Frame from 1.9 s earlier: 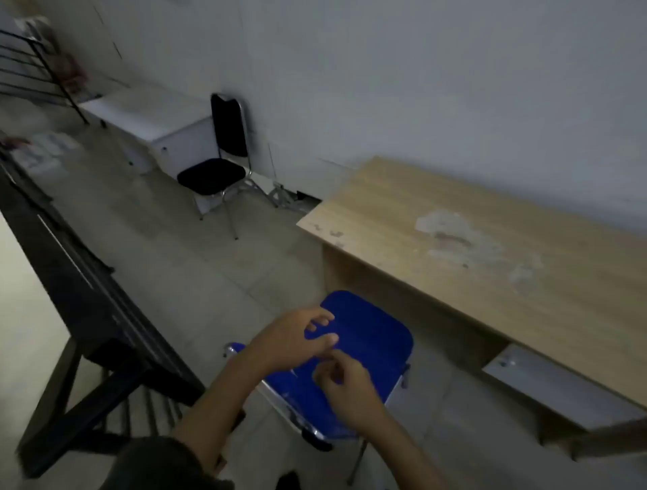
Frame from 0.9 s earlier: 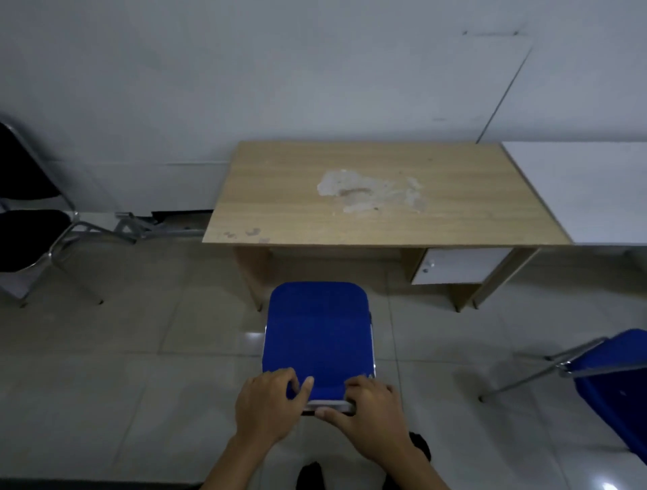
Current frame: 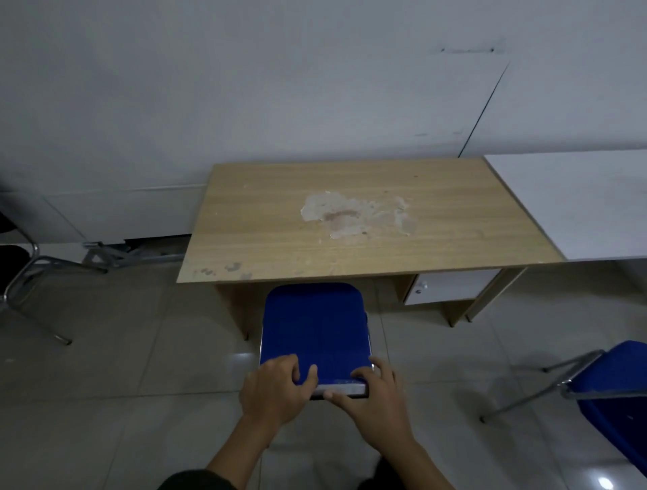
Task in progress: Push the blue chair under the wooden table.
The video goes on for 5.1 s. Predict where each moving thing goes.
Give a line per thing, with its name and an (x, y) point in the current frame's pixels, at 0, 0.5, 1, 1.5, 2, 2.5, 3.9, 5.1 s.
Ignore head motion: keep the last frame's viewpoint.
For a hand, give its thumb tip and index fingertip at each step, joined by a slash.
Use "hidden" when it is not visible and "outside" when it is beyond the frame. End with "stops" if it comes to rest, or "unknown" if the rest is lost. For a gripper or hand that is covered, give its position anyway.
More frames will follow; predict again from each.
blue chair with chrome frame: (314, 341) (324, 330) (331, 332) (328, 337) (321, 335) (316, 337) (315, 320) (323, 305)
left hand: (314, 369)/(292, 387) (319, 356)/(299, 368) (320, 360)/(306, 369) (321, 371)/(306, 378) (327, 370)/(300, 372) (322, 364)/(296, 372) (308, 318)/(284, 320) (319, 267)/(302, 279)
right hand: (326, 394)/(349, 378) (333, 368)/(350, 353) (345, 365)/(354, 351) (351, 375)/(355, 359) (340, 379)/(349, 360) (334, 381)/(349, 361) (328, 329)/(343, 316) (332, 276)/(348, 274)

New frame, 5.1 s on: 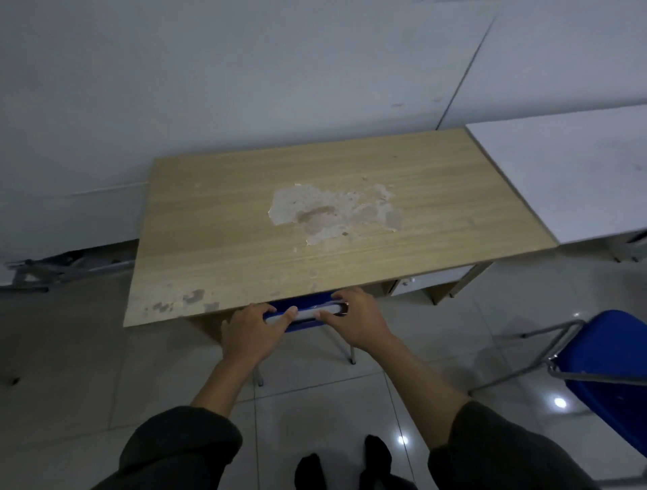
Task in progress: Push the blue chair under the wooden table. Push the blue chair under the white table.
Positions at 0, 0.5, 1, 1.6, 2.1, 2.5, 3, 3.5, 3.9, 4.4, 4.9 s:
blue chair with chrome frame: (305, 311) (355, 300) stops
blue chair with chrome frame: (605, 372) (605, 372) (605, 372) outside outside outside outside outside outside outside outside
left hand: (299, 306)/(280, 314) (457, 331)/(444, 323) outside outside outside outside outside outside outside outside outside
right hand: (316, 312)/(333, 301) (483, 325)/(482, 317) outside outside outside outside outside outside outside outside outside

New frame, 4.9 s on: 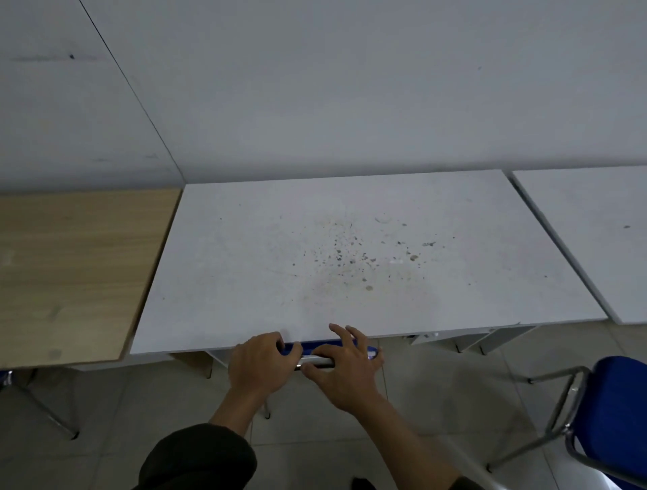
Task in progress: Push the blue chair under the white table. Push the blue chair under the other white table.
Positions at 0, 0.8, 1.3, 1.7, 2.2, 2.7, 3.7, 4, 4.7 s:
blue chair with chrome frame: (313, 352) (288, 349) (339, 333) stops
blue chair with chrome frame: (614, 416) (614, 416) (614, 416) (614, 416) outside outside outside outside outside
left hand: (298, 343)/(284, 358) (369, 390)/(358, 376) outside outside outside outside outside outside outside
right hand: (303, 364)/(312, 354) (373, 391)/(377, 371) outside outside outside outside outside outside outside

